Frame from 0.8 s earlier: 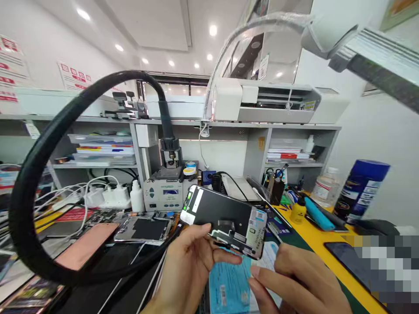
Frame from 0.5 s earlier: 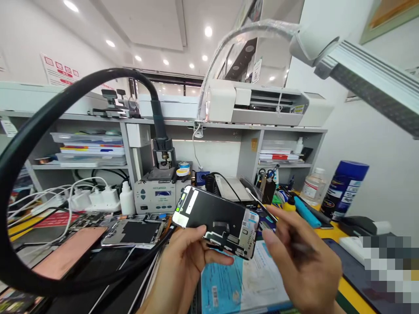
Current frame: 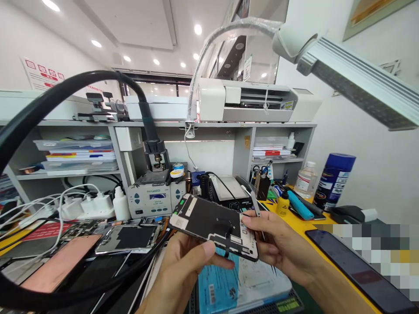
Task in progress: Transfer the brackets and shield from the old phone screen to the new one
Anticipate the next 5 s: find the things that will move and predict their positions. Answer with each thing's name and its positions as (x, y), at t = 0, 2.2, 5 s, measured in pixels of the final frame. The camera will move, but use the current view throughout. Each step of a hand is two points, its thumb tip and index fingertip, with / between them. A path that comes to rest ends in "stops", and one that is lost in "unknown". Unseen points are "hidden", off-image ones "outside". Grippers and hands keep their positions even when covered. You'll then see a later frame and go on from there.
left hand: (215, 239)/(225, 226) (210, 230)/(194, 200) (196, 240)/(204, 221)
right hand: (241, 217)/(248, 225) (262, 267)/(256, 251) (236, 245)/(235, 266)

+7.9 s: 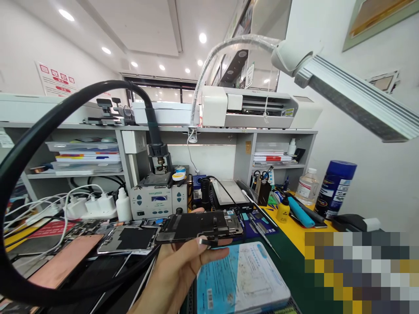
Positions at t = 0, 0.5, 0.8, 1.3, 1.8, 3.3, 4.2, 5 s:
left hand: (204, 234)/(205, 206) (205, 232)/(205, 205) (206, 246)/(205, 211) (211, 244)/(214, 220) (213, 248)/(220, 246) (210, 249)/(207, 206) (220, 247)/(231, 263) (219, 258)/(212, 231)

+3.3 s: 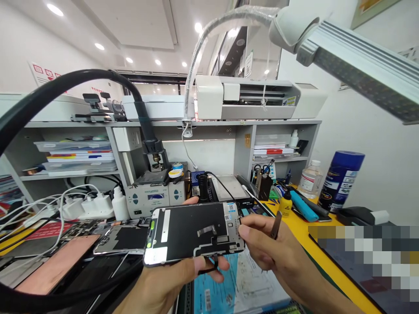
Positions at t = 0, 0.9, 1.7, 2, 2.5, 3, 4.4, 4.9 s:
left hand: (203, 252)/(202, 204) (215, 249)/(227, 265) (215, 261)/(208, 230) (215, 261)/(210, 230) (212, 248)/(217, 229) (210, 252)/(224, 239) (206, 242)/(220, 262) (207, 243)/(224, 258)
right hand: (242, 224)/(240, 236) (229, 252)/(224, 253) (243, 271)/(230, 274) (242, 274)/(229, 278) (246, 276)/(230, 278) unknown

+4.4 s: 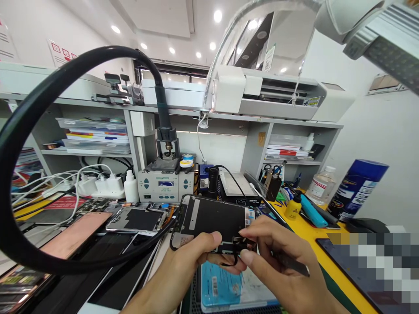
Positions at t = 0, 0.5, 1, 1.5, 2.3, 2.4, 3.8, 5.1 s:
left hand: (223, 231)/(238, 252) (223, 232)/(239, 249) (221, 231)/(239, 247) (222, 235)/(244, 253) (235, 239)/(221, 199) (234, 236)/(219, 197) (234, 232)/(210, 196) (226, 230)/(201, 198)
right hand: (246, 250)/(241, 238) (247, 246)/(240, 233) (244, 244)/(241, 246) (244, 238)/(240, 254) (250, 222)/(252, 238) (250, 221)/(255, 238) (247, 220)/(248, 236) (282, 200)/(280, 215)

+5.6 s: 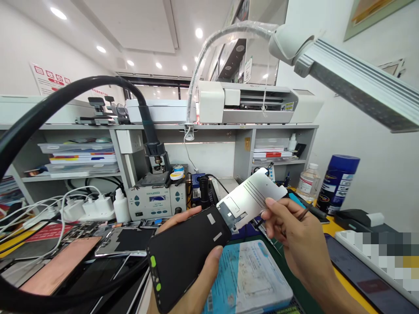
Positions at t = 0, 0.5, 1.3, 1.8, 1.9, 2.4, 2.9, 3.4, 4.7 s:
right hand: (263, 198)/(271, 214) (268, 196)/(272, 212) (269, 198)/(274, 208) (272, 200)/(280, 208) (273, 200)/(279, 208) (269, 200)/(277, 211) (272, 201)/(287, 228) (261, 205)/(264, 219) (256, 208)/(256, 210)

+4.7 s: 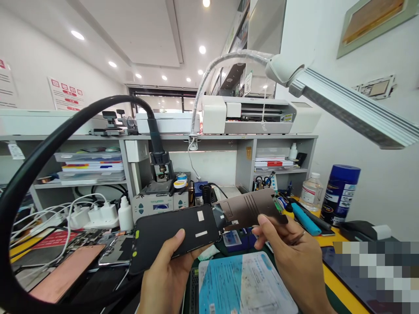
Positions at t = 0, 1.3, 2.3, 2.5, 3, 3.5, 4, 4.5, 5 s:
left hand: (189, 230)/(181, 209) (199, 239)/(196, 219) (204, 254)/(201, 219) (203, 254)/(206, 229) (205, 257)/(223, 242) (207, 263)/(229, 255) (206, 257)/(209, 230) (203, 248)/(189, 214) (202, 242)/(192, 210)
right hand: (258, 218)/(258, 220) (261, 210)/(271, 227) (278, 230)/(268, 214) (288, 235)/(261, 210) (251, 226)/(256, 232) (243, 231)/(251, 235) (252, 232)/(256, 234) (264, 235)/(267, 234) (261, 223)/(258, 221)

